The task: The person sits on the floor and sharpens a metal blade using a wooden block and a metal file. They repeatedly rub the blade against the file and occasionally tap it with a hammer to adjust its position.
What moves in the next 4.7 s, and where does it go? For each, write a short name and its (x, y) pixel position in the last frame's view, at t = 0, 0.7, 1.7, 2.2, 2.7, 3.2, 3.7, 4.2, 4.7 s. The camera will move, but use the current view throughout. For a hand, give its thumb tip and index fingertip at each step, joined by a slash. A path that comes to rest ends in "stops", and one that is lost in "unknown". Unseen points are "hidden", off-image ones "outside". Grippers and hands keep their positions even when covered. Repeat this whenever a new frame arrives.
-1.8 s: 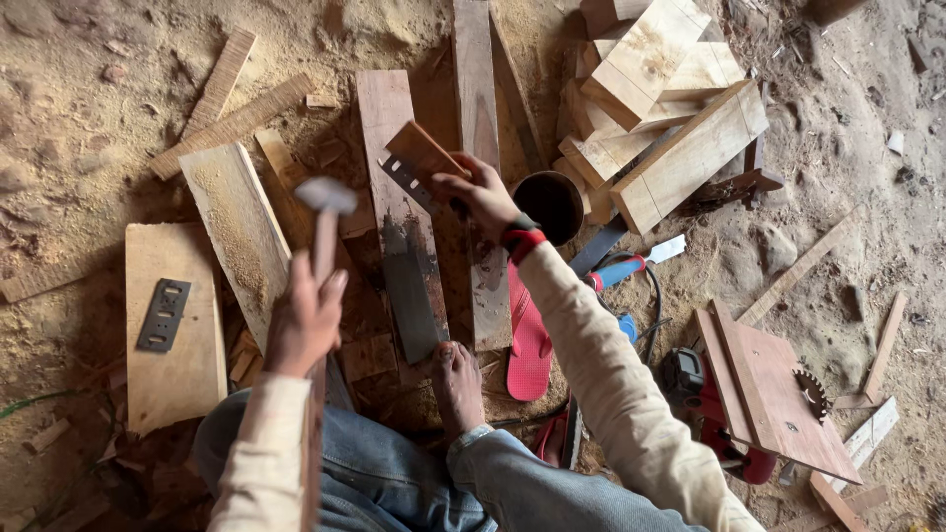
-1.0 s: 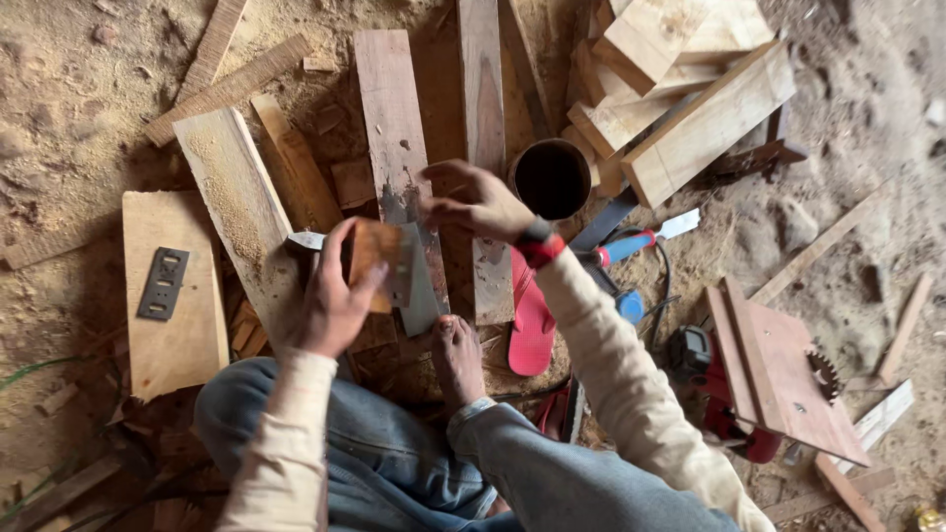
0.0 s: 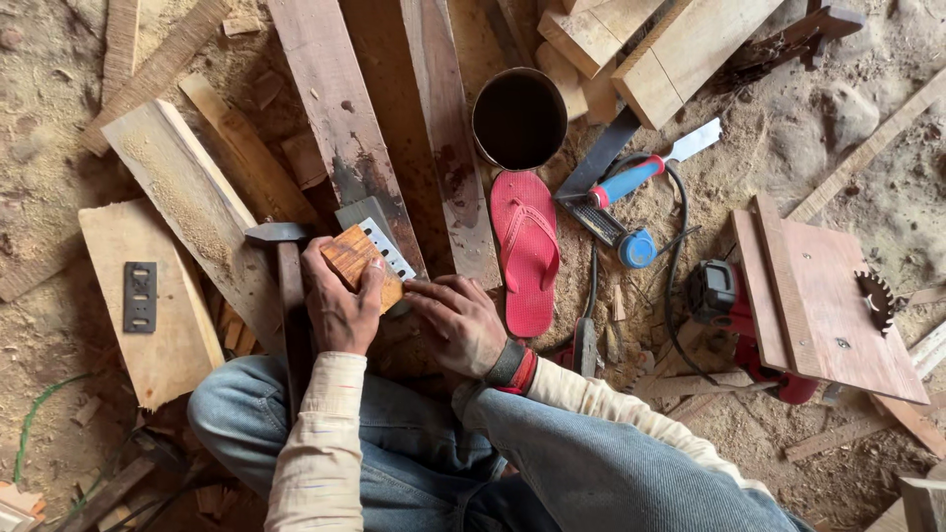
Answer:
wooden block holding a metal blade: (365, 262) (291, 308) (347, 280) (357, 288) (366, 290) (364, 279) (359, 258) (348, 247) (335, 242)
dark gray sharpening stone: (371, 236) (399, 269) (288, 381) stops
left hand: (374, 261)/(330, 240) (265, 321)/(307, 306) (356, 296)/(308, 263) (382, 310)/(358, 265) (389, 309)/(358, 268) (380, 296)/(356, 255) (368, 286)/(346, 242) (362, 276)/(343, 234) (343, 271)/(323, 227)
right hand: (424, 318)/(409, 285) (408, 292)/(418, 223) (393, 301)/(375, 266) (389, 318)/(373, 292) (401, 317)/(379, 287) (399, 301)/(372, 267) (396, 285)/(367, 246) (385, 280)/(357, 241) (378, 266)/(353, 226)

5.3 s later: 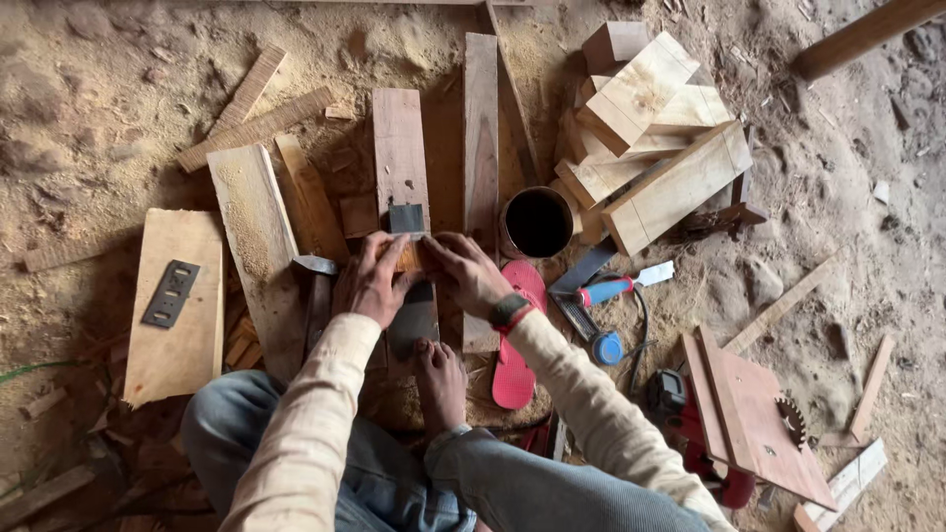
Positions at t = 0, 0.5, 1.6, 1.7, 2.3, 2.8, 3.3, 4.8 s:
wooden block holding a metal blade: (408, 254) (413, 274) (416, 269) (418, 269) (421, 324) (419, 308) (417, 280) (416, 278)
dark gray sharpening stone: (411, 281) (414, 247) (433, 284) (433, 284) (433, 284) (433, 284) (433, 284) (402, 273)
left hand: (416, 268)/(403, 228) (399, 305)/(393, 260) (409, 291)/(411, 267) (405, 304)/(411, 274) (402, 334)/(412, 307) (404, 332)/(413, 304) (401, 314)/(407, 284) (425, 299)/(395, 257)
right hand: (434, 273)/(424, 233) (427, 244)/(411, 218) (426, 253)/(432, 249) (429, 268)/(433, 257) (428, 305)/(436, 289) (431, 311)/(437, 288) (429, 284)/(439, 274) (426, 273)/(424, 225)

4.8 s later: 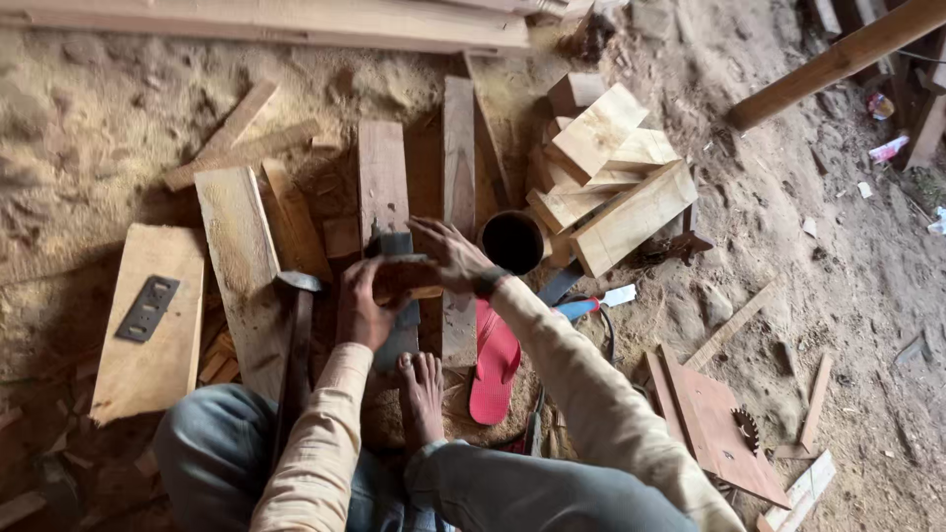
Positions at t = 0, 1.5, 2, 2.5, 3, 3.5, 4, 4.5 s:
wooden block holding a metal blade: (405, 275) (409, 279) (408, 266) (398, 254) (385, 268) (408, 300) (411, 295) (409, 265)
dark gray sharpening stone: (395, 251) (411, 316) stops
left hand: (413, 295)/(385, 255) (397, 259)/(395, 272) (394, 243)/(392, 256) (394, 235)/(392, 249) (373, 253)/(372, 273) (392, 255)/(391, 266) (396, 262)/(395, 265) (389, 251)/(392, 260)
right hand: (415, 268)/(413, 224) (423, 245)/(424, 265) (423, 238)/(427, 243) (415, 231)/(416, 240) (400, 241)/(405, 258) (424, 265)/(426, 272) (429, 259)/(433, 263) (429, 238)/(430, 251)

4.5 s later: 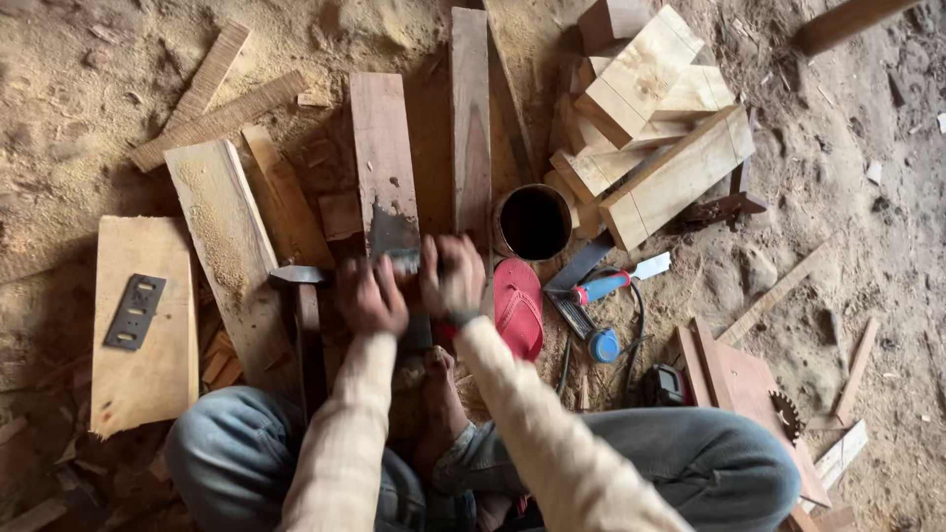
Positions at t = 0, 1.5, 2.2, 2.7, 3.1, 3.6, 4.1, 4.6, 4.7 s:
left hand: (385, 266)/(389, 273) (394, 250)/(392, 252) (386, 286)/(385, 292) (387, 273)/(382, 291) (395, 283)/(395, 284) (393, 262)/(389, 260) (395, 255)/(393, 262) (391, 257)/(388, 263) (396, 274)/(393, 278)
right hand: (429, 247)/(431, 259) (426, 242)/(435, 256) (419, 277)/(429, 279) (421, 264)/(429, 268) (421, 273)/(428, 283) (425, 251)/(434, 250) (422, 245)/(435, 254) (421, 247)/(431, 251) (421, 261)/(434, 264)

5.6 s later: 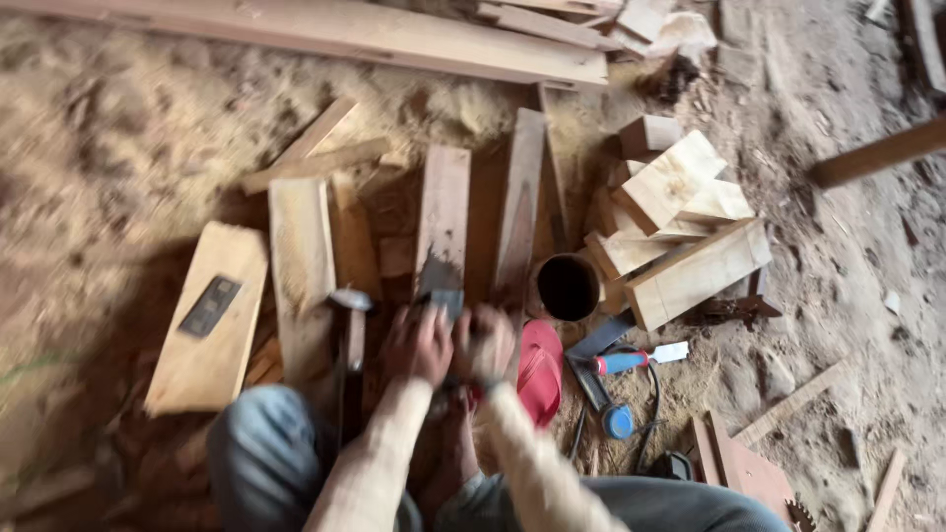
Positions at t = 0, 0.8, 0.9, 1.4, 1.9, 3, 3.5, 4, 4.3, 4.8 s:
wooden block holding a metal blade: (451, 332) (447, 304) (441, 325) (432, 357) (434, 373) (456, 316) (464, 317) (466, 304) (465, 319) (459, 317)
left hand: (440, 315)/(439, 311) (435, 294)/(431, 302) (432, 311)/(432, 317) (425, 326)/(419, 345) (431, 338)/(428, 355) (447, 303)/(442, 308) (455, 297)/(450, 313) (458, 292)/(454, 304) (455, 305)/(452, 312) (449, 299)/(445, 313)
right hand: (463, 313)/(468, 320) (453, 293)/(458, 301) (451, 311)/(459, 312) (444, 325)/(455, 324) (449, 340)/(454, 348) (471, 298)/(475, 304) (476, 293)/(482, 306) (477, 289)/(485, 300) (478, 299)/(485, 305) (472, 295)/(476, 305)

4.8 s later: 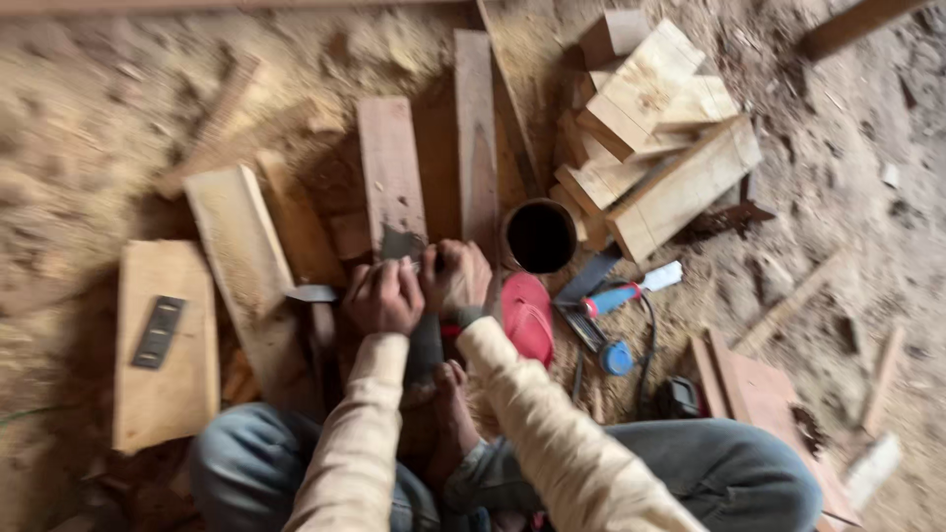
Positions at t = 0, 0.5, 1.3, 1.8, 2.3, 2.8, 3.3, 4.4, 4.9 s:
wooden block holding a metal blade: (420, 281) (415, 275) (415, 300) (409, 287) (418, 270) (416, 264) (416, 258) (395, 341) (393, 338)
left hand: (404, 264)/(403, 279) (400, 258)/(397, 270) (398, 288)/(399, 299) (396, 281)/(396, 283) (404, 263)/(403, 271) (405, 258)/(405, 269) (402, 252)/(401, 259) (379, 312)/(378, 323) (376, 317)/(378, 329)
right hand: (431, 255)/(437, 265) (427, 245)/(433, 257) (428, 276)/(441, 273) (427, 266)/(438, 270) (431, 245)/(439, 256) (430, 242)/(437, 253) (429, 239)/(440, 245) (401, 297)/(416, 301) (397, 302)/(409, 307)

